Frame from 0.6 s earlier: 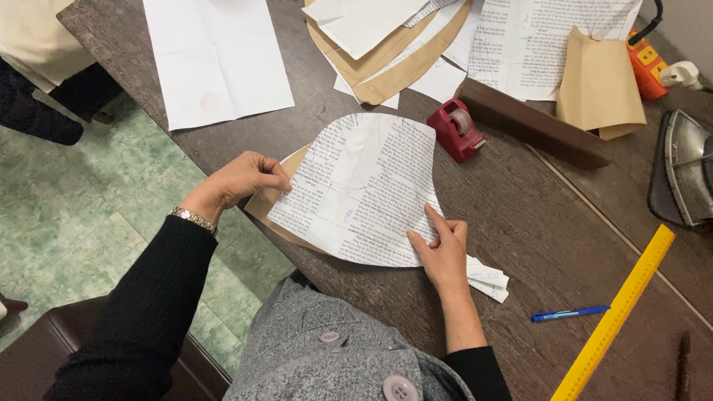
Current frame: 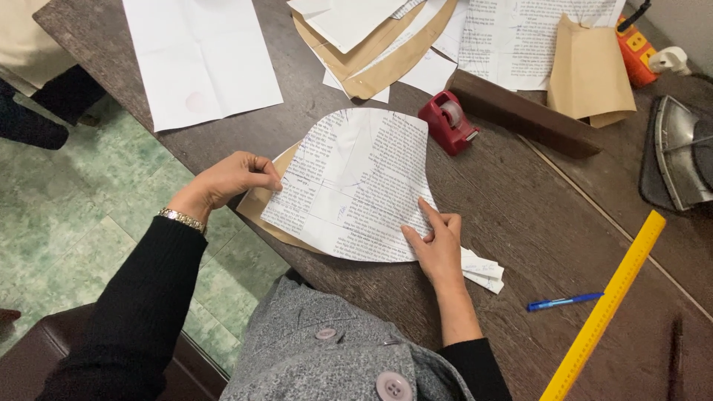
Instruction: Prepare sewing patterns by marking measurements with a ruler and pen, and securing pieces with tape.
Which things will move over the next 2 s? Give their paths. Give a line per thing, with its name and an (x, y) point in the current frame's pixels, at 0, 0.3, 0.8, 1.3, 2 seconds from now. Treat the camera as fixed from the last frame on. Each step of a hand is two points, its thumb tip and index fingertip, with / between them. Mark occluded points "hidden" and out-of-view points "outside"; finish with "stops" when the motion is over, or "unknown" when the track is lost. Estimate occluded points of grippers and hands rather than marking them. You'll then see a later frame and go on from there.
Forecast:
left hand: (282, 188)/(282, 184) (293, 152)/(284, 133) (393, 255)/(405, 250) (405, 257)/(424, 241) (404, 259)/(422, 248)
right hand: (405, 229)/(422, 203) (403, 231)/(421, 204) (432, 227)/(423, 203) (442, 226)/(432, 206) (461, 270)/(458, 258)

